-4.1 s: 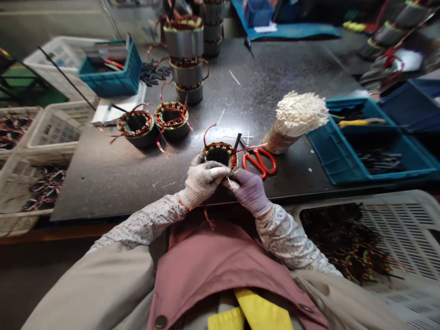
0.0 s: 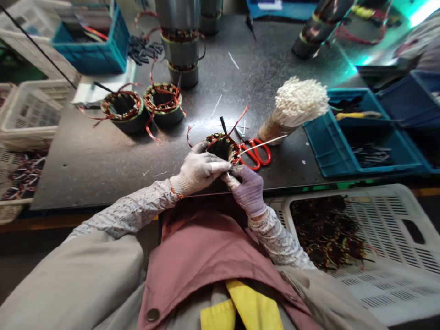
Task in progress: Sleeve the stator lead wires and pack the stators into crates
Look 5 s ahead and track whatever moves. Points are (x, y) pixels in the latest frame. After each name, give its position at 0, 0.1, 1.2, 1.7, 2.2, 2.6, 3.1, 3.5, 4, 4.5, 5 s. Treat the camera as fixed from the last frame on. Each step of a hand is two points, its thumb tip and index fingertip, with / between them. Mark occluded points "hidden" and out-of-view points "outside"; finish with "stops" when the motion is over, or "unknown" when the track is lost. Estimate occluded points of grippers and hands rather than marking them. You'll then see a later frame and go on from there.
white cable tie: (263, 144) (262, 144) (257, 156) (250, 136) (254, 112) stops
white cable tie: (228, 174) (228, 177) (229, 191) (245, 176) (257, 157) (267, 141) (268, 143) (268, 146) (268, 147) (267, 150) (266, 150)
white cable tie: hidden hidden hidden hidden (262, 168) (238, 190) (234, 188) (231, 186) (227, 170) (225, 178) (220, 175)
left hand: (224, 169)/(230, 170) (224, 170)/(230, 171) (205, 163)/(220, 163) (203, 164)/(213, 165) (216, 170)/(224, 162) (220, 170)/(230, 158) (220, 170)/(231, 155) (226, 170)/(232, 151) (222, 166)/(232, 149) (221, 170)/(228, 149) (220, 165)/(224, 146)
right hand: (225, 174)/(227, 180) (225, 176)/(227, 181) (277, 120)/(271, 118) (349, 93)/(339, 97) (268, 206)/(261, 200) (247, 220)/(242, 218) (243, 209)/(238, 204) (235, 198)/(230, 195) (226, 176)/(225, 183) (223, 180)/(222, 187) (220, 181)/(218, 186)

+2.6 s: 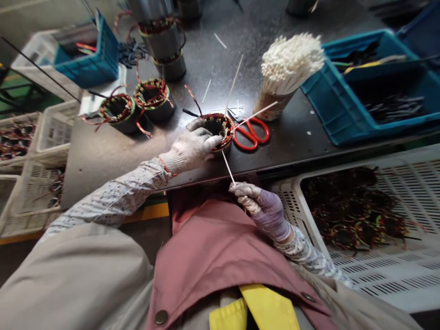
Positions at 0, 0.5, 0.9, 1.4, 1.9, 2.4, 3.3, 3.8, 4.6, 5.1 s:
copper-wound stator with lead wires: (217, 132) (217, 133) (214, 135) (213, 132) (215, 133) (214, 132) (210, 131) (210, 130) (212, 135) (213, 142)
red-handled scissors: (248, 131) (248, 131) (248, 131) (248, 131) (248, 131) (248, 131) (248, 131) (248, 131) (249, 138) (249, 142)
white cable tie: (234, 82) (235, 83) (234, 84) (235, 81) (236, 82) (235, 81) (230, 81) (232, 73) (233, 84) (234, 90)
white cable tie: (256, 115) (257, 116) (256, 119) (257, 120) (256, 123) (255, 123) (250, 119) (251, 117) (249, 84) (254, 129)
white cable tie: (228, 169) (224, 167) (221, 165) (217, 151) (216, 159) (210, 157) (212, 149) (214, 142) (211, 133) (236, 166)
left hand: (213, 154)/(221, 140) (213, 153)/(222, 137) (217, 151)/(221, 131) (213, 148)/(220, 129) (213, 152)/(216, 130) (210, 148)/(212, 128) (206, 146)/(208, 133) (205, 147)/(212, 136) (207, 157)/(213, 151) (210, 163)/(213, 149)
right hand: (240, 197)/(234, 195) (235, 187)/(230, 183) (225, 176)/(221, 175) (215, 156)/(217, 165) (213, 160)/(215, 169) (208, 162)/(211, 168) (212, 153)/(212, 156) (210, 145)/(219, 148) (219, 83)/(222, 105) (256, 152)/(253, 134)

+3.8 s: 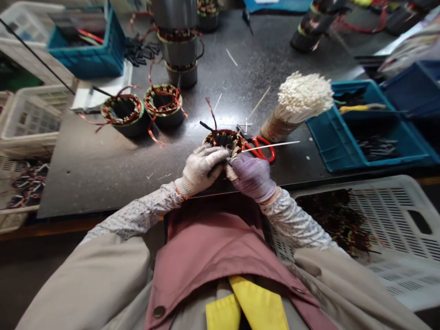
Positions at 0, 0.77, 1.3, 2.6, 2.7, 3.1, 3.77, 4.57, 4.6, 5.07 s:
copper-wound stator with lead wires: (224, 148) (225, 154) (223, 160) (219, 159) (217, 156) (214, 158) (98, 108) (110, 90) stops
copper-wound stator with lead wires: (164, 105) (164, 105) (164, 105) (164, 105) (164, 105) (164, 105) (164, 105) (173, 117) (179, 121) (209, 151)
red-handled scissors: (258, 148) (256, 156) (255, 160) (265, 181) (261, 177) (260, 178) (263, 184) (243, 159) (243, 158) (250, 157)
white cable tie: (258, 104) (255, 111) (254, 116) hidden hidden hidden hidden hidden hidden hidden
white cable tie: (270, 146) (273, 117) (268, 154) hidden hidden hidden hidden hidden hidden hidden
white cable tie: (229, 161) (234, 157) (246, 186) hidden hidden hidden hidden hidden hidden hidden
left hand: (220, 166)/(228, 156) (223, 177)/(227, 171) (220, 180)/(224, 167) (211, 178)/(221, 167) (215, 177)/(228, 164) (217, 170)/(230, 158) (107, 123)/(65, 77) (181, 131)/(179, 117) (184, 135)/(183, 121) (200, 169)/(205, 157)
right hand: (225, 165)/(231, 167) (252, 115)/(248, 132) (261, 172)/(259, 154) (259, 178)/(255, 163) (257, 173)/(254, 157) (254, 169)/(250, 156) (256, 179)/(255, 168) (248, 158)/(248, 147) (248, 158)/(247, 147) (214, 154)/(207, 154)

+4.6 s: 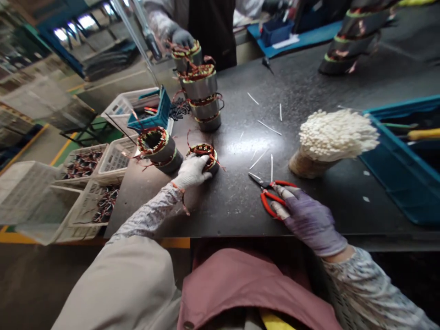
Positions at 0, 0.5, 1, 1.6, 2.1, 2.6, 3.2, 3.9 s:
copper-wound stator with lead wires: (205, 159) (230, 190) (232, 192) (233, 189) stops
red-handled scissors: (272, 193) (280, 198) stops
white cable tie: hidden hidden hidden hidden hidden (251, 236) (242, 215) (246, 209)
left hand: (209, 173)/(208, 160) (221, 208)/(227, 195) (225, 208)/(232, 199) (219, 209)/(229, 194) (234, 212)/(238, 197) (233, 209)/(242, 188) (236, 207)/(235, 180) (239, 202)/(244, 201)
right hand: (273, 199)/(272, 185) (230, 198)/(225, 196) (260, 173)/(258, 174) (324, 155)/(320, 153) (379, 160)/(345, 159) (272, 283)/(264, 284) (246, 222)/(244, 216) (243, 209)/(244, 213)

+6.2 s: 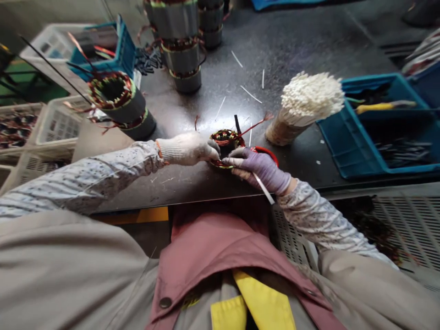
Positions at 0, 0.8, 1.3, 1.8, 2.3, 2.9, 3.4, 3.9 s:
white cable tie: (263, 187) (267, 161) (268, 161) (272, 157) stops
white cable tie: hidden hidden (352, 97) (283, 149) (231, 189) (228, 178) stops
left hand: (211, 158)/(218, 164) (213, 168)/(220, 166) (216, 170)/(224, 161) (223, 171)/(229, 163) (223, 170)/(230, 156) (227, 168)/(230, 166) stops
right hand: (233, 167)/(223, 162) (315, 108)/(328, 100) (396, 79)/(356, 89) unknown

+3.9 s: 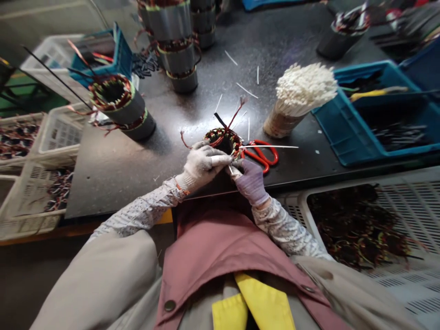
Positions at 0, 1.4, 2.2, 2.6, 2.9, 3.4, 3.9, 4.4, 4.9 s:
copper-wound stator with lead wires: (223, 148) (221, 148) (223, 158) (232, 152) (229, 151) (231, 153) (229, 149) stops
white cable tie: (270, 147) (286, 150) (261, 132) (266, 120) (253, 114) (254, 117) (264, 110) (261, 115) (261, 112)
white cable tie: (231, 170) (235, 151) (269, 165) (279, 149) (278, 136) (280, 138) (280, 141) stops
white cable tie: hidden hidden (349, 83) (259, 173) (249, 180) (245, 185) (235, 175) (235, 174) (236, 171)
left hand: (227, 163)/(230, 163) (225, 165)/(230, 164) (210, 168)/(221, 163) (226, 172)/(230, 162) (231, 173)/(235, 162) (232, 171)/(237, 153) (229, 166)/(234, 156) (231, 168)/(237, 166) (230, 167)/(237, 165)
right hand: (229, 171)/(229, 174) (235, 118)/(241, 141) (332, 84)/(311, 88) (277, 181)/(268, 167) (263, 219)/(255, 216) (253, 210)/(247, 206) (237, 185)/(237, 186) (231, 174)/(233, 178) (231, 174)/(233, 180)

